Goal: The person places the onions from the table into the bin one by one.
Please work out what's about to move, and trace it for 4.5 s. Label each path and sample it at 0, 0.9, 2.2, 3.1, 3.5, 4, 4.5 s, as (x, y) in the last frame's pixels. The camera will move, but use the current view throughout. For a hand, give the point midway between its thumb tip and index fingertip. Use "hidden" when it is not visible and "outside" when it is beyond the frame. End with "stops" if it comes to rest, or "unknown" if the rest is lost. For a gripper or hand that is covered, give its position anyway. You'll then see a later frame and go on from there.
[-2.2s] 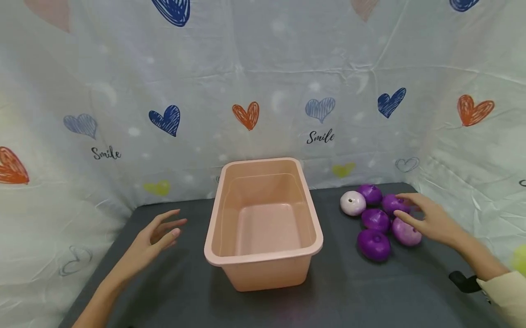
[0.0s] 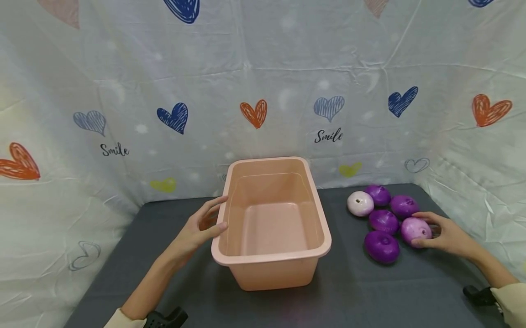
light purple onion: (416, 231) (417, 224) (355, 190) (322, 176) (305, 182) (257, 251) (257, 251)
right hand: (393, 226) (395, 219) (337, 186) (306, 172) (289, 177) (297, 180) (329, 187)

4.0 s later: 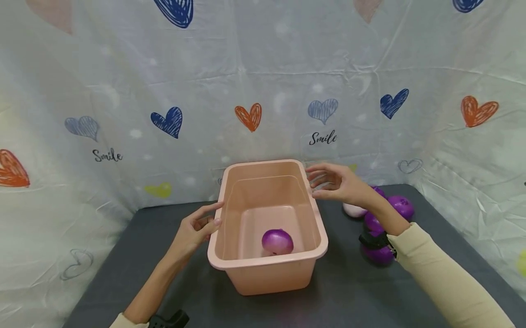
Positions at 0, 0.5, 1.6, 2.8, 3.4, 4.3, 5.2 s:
purple onion: (401, 208) (401, 208) (401, 208) (403, 205) (403, 199) (359, 183) (319, 171)
left hand: (208, 211) (209, 211) (208, 211) (208, 210) (208, 210) (209, 211) (211, 198)
right hand: (293, 182) (324, 188) (385, 197) (382, 199) (382, 192) (340, 178) (300, 168)

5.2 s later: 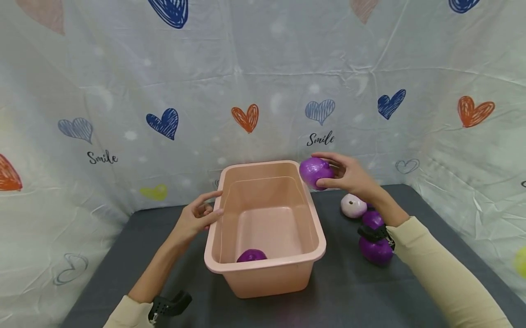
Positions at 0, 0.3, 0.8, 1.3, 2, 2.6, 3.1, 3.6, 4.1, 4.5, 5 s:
purple onion: (316, 173) (302, 175) (290, 186) (281, 252) stops
right hand: (297, 169) (284, 172) (272, 181) (293, 177) (329, 182) (352, 188) (364, 204) (365, 212) (358, 216) stops

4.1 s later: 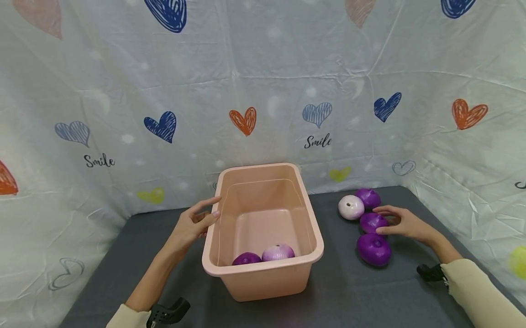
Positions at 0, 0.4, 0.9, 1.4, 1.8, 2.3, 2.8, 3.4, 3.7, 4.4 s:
purple onion: (373, 224) (373, 223) (371, 222) (373, 220) (373, 221) (382, 215) (384, 202) (367, 188) (354, 187) (323, 180)
right hand: (356, 218) (355, 218) (356, 217) (354, 215) (352, 218) (360, 212) (363, 198) (348, 186) (337, 183) (306, 178)

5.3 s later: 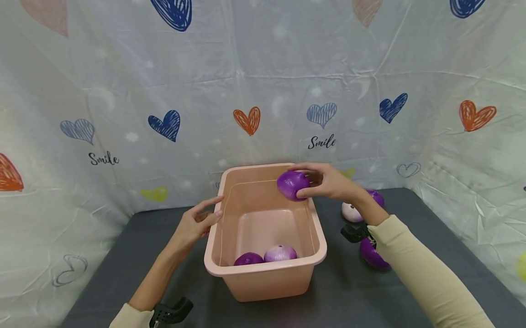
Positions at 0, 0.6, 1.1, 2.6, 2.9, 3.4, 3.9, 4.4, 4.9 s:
purple onion: (293, 185) (273, 232) stops
large dark purple onion: (373, 254) (373, 254) (373, 254) (373, 254) (373, 254) (377, 253) (376, 246) (372, 225) (365, 211)
right hand: (277, 181) (291, 181) (316, 189) (355, 227) (356, 237) (353, 244) (352, 237) (351, 218) (346, 203)

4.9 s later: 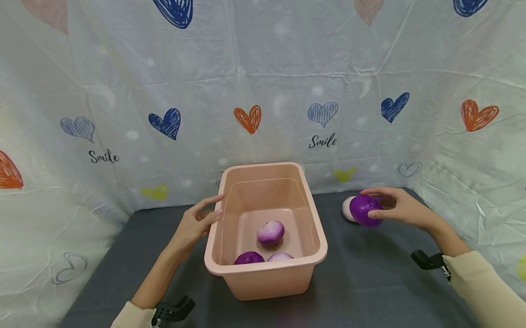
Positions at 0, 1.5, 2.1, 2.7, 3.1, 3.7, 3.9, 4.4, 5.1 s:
large dark purple onion: (366, 210) (321, 181) (304, 184) (298, 198) (290, 234) stops
right hand: (346, 202) (303, 175) (285, 177) (280, 180) (291, 179) (321, 185) (334, 188) (359, 191) (352, 200)

